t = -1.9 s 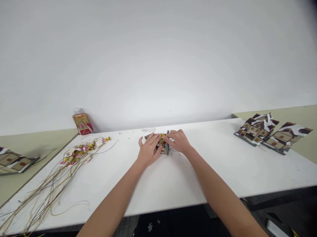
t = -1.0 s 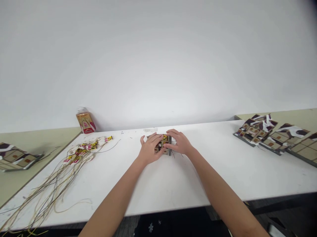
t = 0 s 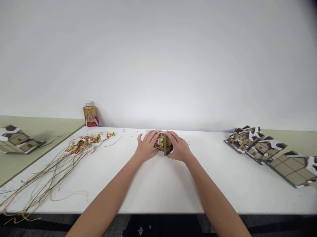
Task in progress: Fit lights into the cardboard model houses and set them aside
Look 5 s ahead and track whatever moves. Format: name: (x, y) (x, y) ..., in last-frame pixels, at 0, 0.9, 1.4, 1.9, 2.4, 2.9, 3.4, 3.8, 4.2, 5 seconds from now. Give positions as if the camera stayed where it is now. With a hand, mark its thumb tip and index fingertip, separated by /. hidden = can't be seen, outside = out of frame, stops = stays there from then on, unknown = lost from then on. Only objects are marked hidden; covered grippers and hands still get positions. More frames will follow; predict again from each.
cardboard model house with snowy roof: (160, 142) (155, 136) (87, 154) outside outside stops
wired light with yellow, red-striped piece: hidden hidden hidden hidden hidden (69, 152) (28, 129) outside (116, 120) (197, 127)
left hand: (157, 147)/(159, 133) (150, 142)/(154, 131) unknown
right hand: (168, 151)/(165, 132) (166, 147)/(163, 137) (168, 146)/(162, 138) (169, 145)/(164, 140) (168, 146)/(165, 141) (168, 145)/(166, 140) (169, 145)/(167, 139) (190, 133)/(182, 125) unknown

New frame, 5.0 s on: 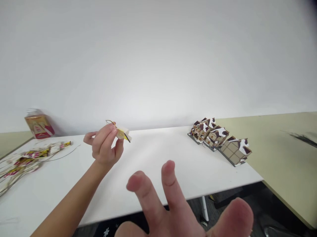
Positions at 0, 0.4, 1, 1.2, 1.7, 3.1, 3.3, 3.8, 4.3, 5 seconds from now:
cardboard model house with snowy roof: (200, 132) (200, 132) (197, 134) (190, 135) (142, 145) (132, 148) (132, 144) (134, 142) (135, 141) (132, 140)
wired light with yellow, red-striped piece: (123, 134) (131, 133) (109, 136) (111, 138) (115, 142) (131, 158) (121, 162) (151, 148) (154, 143) (152, 143)
left hand: (119, 137)/(118, 132) (127, 136)/(126, 133) (109, 140)/(105, 134) (109, 142)/(106, 136) (113, 146)/(111, 138) (130, 158)/(132, 151) (132, 160)/(136, 152) (128, 150)/(119, 137) (129, 148)/(122, 137) (126, 146)/(120, 140)

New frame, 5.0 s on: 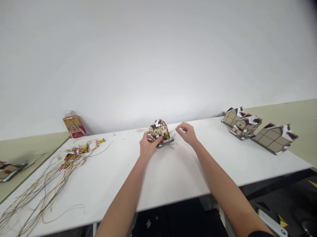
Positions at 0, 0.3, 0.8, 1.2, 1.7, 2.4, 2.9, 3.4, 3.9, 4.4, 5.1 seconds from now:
cardboard model house with snowy roof: (160, 133) (158, 133) (157, 131) (158, 131) (156, 131) (154, 129) stops
wired light with yellow, red-striped piece: (186, 132) (189, 134) (186, 136) (184, 138) (165, 146) (169, 135) (167, 131) (169, 131) (167, 128) (161, 132) (160, 133)
left hand: (161, 137)/(152, 132) (160, 136)/(152, 132) (158, 135)/(150, 131) (159, 135)/(151, 132) (158, 134)/(151, 132) (153, 132)/(146, 132) (149, 130)/(143, 132) (151, 131)/(145, 131) (152, 132)/(143, 132) (155, 134)/(146, 131) (154, 133)/(145, 131)
right hand: (177, 128)/(177, 131) (169, 135)/(169, 137) (167, 141)/(163, 138) (165, 139)/(165, 139) (160, 147)/(162, 136) (181, 124)/(170, 122) (180, 123)/(172, 124) (167, 131)/(169, 133) (168, 129)/(169, 131) (163, 136)/(161, 136) (161, 137)/(163, 135)

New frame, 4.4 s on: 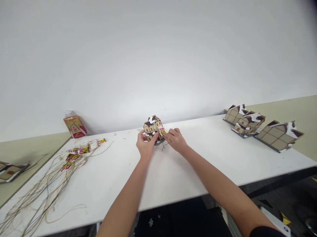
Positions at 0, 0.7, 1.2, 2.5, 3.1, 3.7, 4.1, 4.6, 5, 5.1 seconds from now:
cardboard model house with snowy roof: (154, 129) (153, 129) (153, 130) (154, 132) (155, 133) (157, 133) (159, 134) stops
wired light with yellow, red-striped piece: (162, 131) (161, 132) (162, 133) (160, 137) (159, 137) (160, 138) (162, 138) (162, 138) (162, 142) (162, 143)
right hand: (164, 135)/(162, 135) (162, 136)/(164, 134) (163, 135)/(166, 134) (163, 136)/(165, 133) (163, 138)/(164, 136) (163, 138)/(165, 134) (164, 136)/(166, 135) (164, 136)/(165, 132) (164, 144)/(167, 130) (164, 144)/(167, 130)

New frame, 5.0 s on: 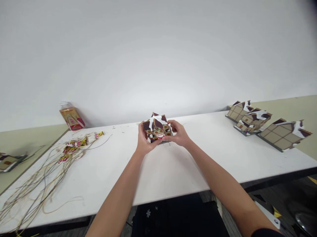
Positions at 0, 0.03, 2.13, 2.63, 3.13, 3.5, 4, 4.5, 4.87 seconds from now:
cardboard model house with snowy roof: (158, 128) (158, 128) hidden outside outside outside outside outside hidden
wired light with yellow, red-striped piece: hidden hidden hidden hidden hidden (58, 129) (76, 140) (91, 149) (91, 151)
right hand: (162, 139)/(166, 125) (163, 140)/(166, 125) (163, 135)/(164, 130) (166, 133)/(167, 127) (167, 130)/(168, 125) stops

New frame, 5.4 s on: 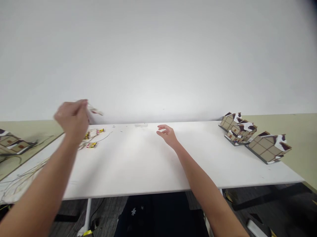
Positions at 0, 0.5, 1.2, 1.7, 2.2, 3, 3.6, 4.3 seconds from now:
cardboard model house with snowy roof: (241, 133) (241, 133) (241, 133) (241, 133) (236, 134) (157, 127) (148, 124) (148, 124)
wired light with yellow, red-striped piece: (95, 111) (160, 137) (181, 134) (188, 133) (227, 155) (202, 148) (179, 141) (180, 141)
left hand: (92, 104)/(94, 101) (156, 131)/(161, 128) (152, 135)/(155, 137) (153, 135)/(155, 136) (156, 139)/(157, 140) (156, 138)/(149, 126) (149, 128)/(148, 128) (150, 128)/(148, 127)
right hand: (157, 132)/(158, 128) (157, 132)/(156, 130) (166, 139)/(160, 131) (201, 125)/(202, 124) (231, 128)/(251, 125) (151, 130)/(160, 119) (160, 127)/(161, 131) (157, 130)/(157, 131)

